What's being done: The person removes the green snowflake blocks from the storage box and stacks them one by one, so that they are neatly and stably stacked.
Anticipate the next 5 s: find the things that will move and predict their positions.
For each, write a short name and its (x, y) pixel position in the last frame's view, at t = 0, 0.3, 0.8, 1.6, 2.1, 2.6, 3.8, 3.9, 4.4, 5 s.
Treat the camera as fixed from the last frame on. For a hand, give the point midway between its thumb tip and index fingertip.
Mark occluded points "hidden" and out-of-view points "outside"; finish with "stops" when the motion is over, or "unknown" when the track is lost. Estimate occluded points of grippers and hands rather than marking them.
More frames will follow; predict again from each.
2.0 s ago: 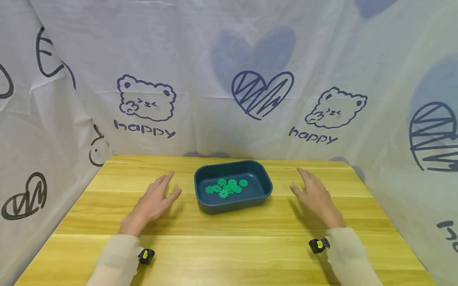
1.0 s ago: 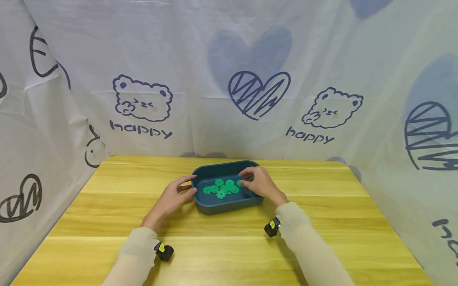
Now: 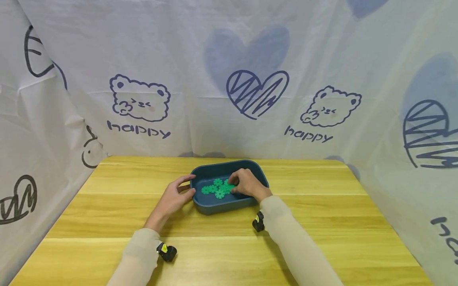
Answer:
green snowflake block: (229, 187) (229, 187) (229, 186) (245, 182) (271, 184) (285, 194) (291, 205) stops
right hand: (227, 186) (227, 186) (226, 185) (242, 181) (267, 184) (281, 193) (285, 204) (286, 205) (285, 203) (259, 183)

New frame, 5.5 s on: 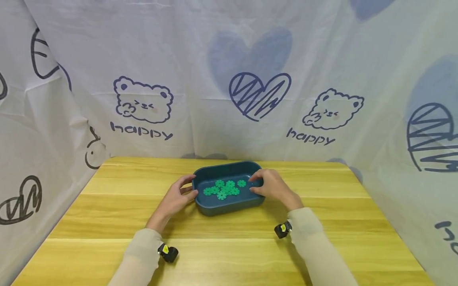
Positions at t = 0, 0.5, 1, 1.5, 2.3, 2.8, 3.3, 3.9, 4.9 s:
green snowflake block: (235, 191) (235, 191) (235, 191) (235, 192) (238, 187) (249, 187) (263, 190) (281, 196) (304, 220)
right hand: (247, 184) (237, 186) (233, 189) (232, 190) (234, 186) (245, 186) (260, 189) (277, 194) (290, 204)

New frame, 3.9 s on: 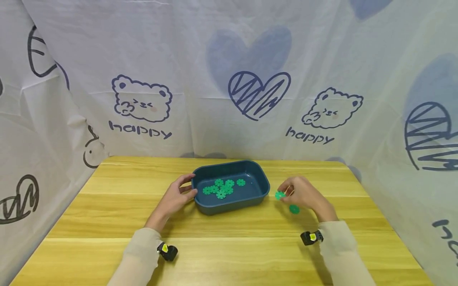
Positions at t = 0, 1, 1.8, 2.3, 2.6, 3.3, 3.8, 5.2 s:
green snowflake block: (280, 195) (303, 219) (312, 230) (312, 228) (309, 226) (307, 221) (306, 219) (294, 208)
right hand: (276, 193) (289, 203) (303, 222) (306, 227) (303, 225) (300, 220) (301, 217) (289, 206)

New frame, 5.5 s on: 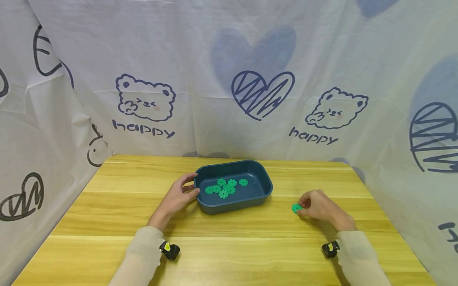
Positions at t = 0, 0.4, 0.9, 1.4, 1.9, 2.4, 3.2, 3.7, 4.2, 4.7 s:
right hand: (292, 207) (292, 207) (292, 207) (292, 206) (292, 206) (292, 206) (291, 206) (291, 206) (288, 195) (255, 183)

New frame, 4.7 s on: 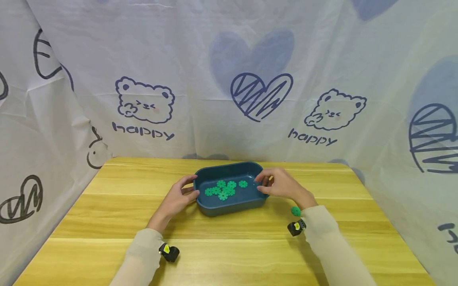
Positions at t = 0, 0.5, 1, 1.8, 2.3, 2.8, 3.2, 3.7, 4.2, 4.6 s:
green snowflake block: (223, 196) (223, 196) (223, 196) (222, 195) (233, 188) (253, 192) (267, 196) (284, 201) (294, 206) (295, 208)
right hand: (254, 184) (230, 190) (222, 194) (220, 194) (228, 189) (249, 191) (264, 194) (279, 198) (288, 203) (290, 204)

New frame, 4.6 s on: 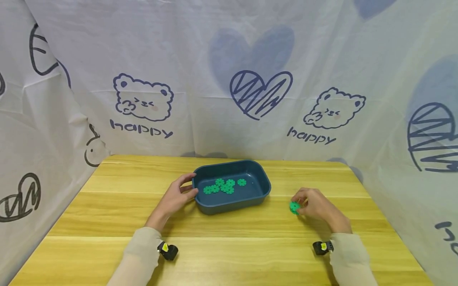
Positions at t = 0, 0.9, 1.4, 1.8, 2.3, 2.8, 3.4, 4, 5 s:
right hand: (289, 203) (290, 206) (289, 207) (289, 207) (288, 203) (268, 187) (243, 184) (238, 180) (240, 186)

